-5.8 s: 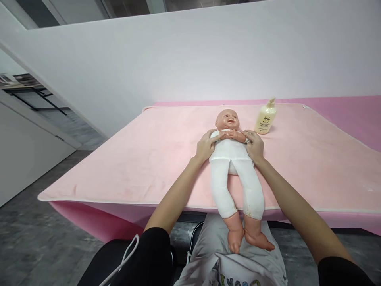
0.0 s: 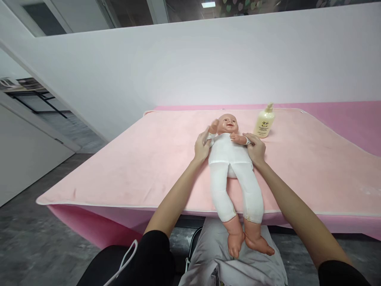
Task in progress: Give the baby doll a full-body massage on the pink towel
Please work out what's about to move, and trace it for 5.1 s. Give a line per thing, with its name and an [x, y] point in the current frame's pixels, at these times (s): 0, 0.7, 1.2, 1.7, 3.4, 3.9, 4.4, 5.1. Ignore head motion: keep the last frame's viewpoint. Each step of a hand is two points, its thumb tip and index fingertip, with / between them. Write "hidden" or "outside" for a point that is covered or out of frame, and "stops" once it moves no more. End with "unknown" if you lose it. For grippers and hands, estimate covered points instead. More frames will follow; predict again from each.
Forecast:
right hand: [251, 145]/[243, 134] [252, 140]/[252, 134] unknown

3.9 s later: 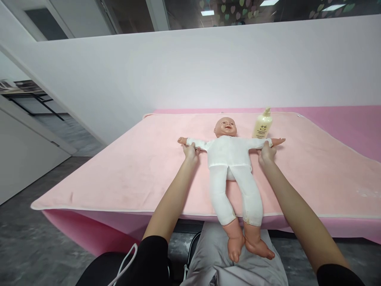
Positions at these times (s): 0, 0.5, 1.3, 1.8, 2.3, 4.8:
left hand: [195, 143]/[188, 138] [207, 142]/[205, 129] unknown
right hand: [266, 138]/[270, 136] [253, 141]/[254, 128] [260, 137]/[263, 133] unknown

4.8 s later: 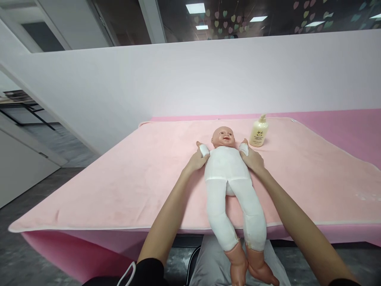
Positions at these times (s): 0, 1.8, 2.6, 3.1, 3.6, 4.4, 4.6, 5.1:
left hand: [209, 155]/[206, 147] [210, 159]/[211, 148] [211, 147]/[208, 153] [210, 161]/[211, 156] [205, 169]/[211, 163] [212, 148]/[209, 156] [211, 154]/[211, 151] [207, 165]/[210, 160]
right hand: [241, 152]/[244, 148] [245, 152]/[245, 147] [238, 147]/[241, 152] [248, 162]/[243, 157] [250, 164]/[247, 164] [242, 150]/[242, 157] [245, 154]/[243, 153] [250, 160]/[251, 160]

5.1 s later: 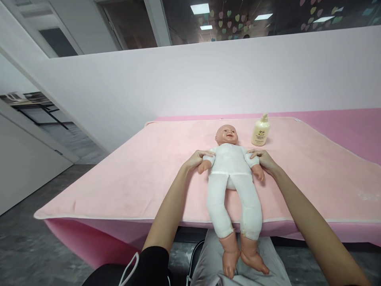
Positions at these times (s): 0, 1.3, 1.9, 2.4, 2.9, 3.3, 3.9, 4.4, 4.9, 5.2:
left hand: [209, 163]/[212, 158] [212, 151]/[211, 146] [213, 151]/[213, 151] [213, 149]/[210, 157] [211, 151]/[209, 144] [206, 160]/[214, 156] [212, 148]/[214, 150] [213, 148]/[211, 155] [212, 163]/[215, 159] [210, 164]/[213, 161]
right hand: [251, 159]/[252, 158] [254, 151]/[253, 150] [251, 152]/[248, 149] [247, 149]/[252, 157] [254, 151]/[255, 149] [257, 159]/[258, 160] [253, 155]/[251, 150] [247, 149]/[249, 154] [253, 154]/[254, 151] [254, 156]/[256, 154]

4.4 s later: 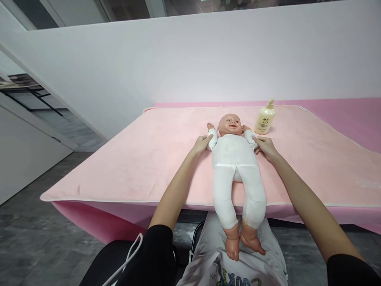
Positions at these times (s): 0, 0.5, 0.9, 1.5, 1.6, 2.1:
left hand: [215, 135]/[212, 142] [213, 150]/[216, 146] [212, 151]/[215, 148] [216, 138]/[214, 140] [217, 139]/[214, 141] [218, 144]/[216, 135]
right hand: [249, 137]/[251, 142] [255, 142]/[256, 139] [256, 144]/[259, 142] [253, 137]/[253, 139] [252, 137]/[252, 140] [256, 137]/[256, 136]

